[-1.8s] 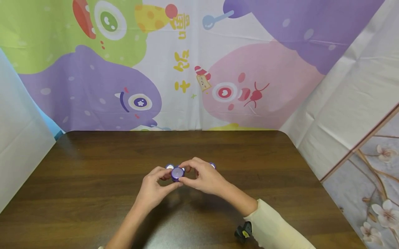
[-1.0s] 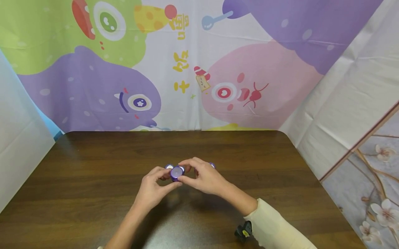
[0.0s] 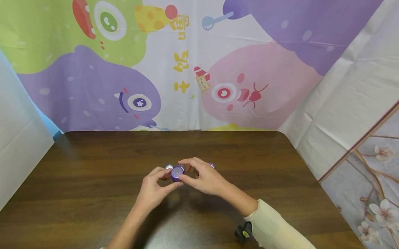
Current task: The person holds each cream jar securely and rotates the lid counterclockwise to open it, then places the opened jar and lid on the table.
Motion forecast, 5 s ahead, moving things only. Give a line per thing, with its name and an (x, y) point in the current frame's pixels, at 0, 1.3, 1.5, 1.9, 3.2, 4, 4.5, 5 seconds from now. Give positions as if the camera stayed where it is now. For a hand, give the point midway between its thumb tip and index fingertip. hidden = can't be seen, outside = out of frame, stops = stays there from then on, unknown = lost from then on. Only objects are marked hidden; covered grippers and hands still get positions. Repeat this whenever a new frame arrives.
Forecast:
purple jar lid: (177, 172) (177, 172) (177, 172) (177, 172) (179, 174) (181, 176) (184, 176) (187, 175)

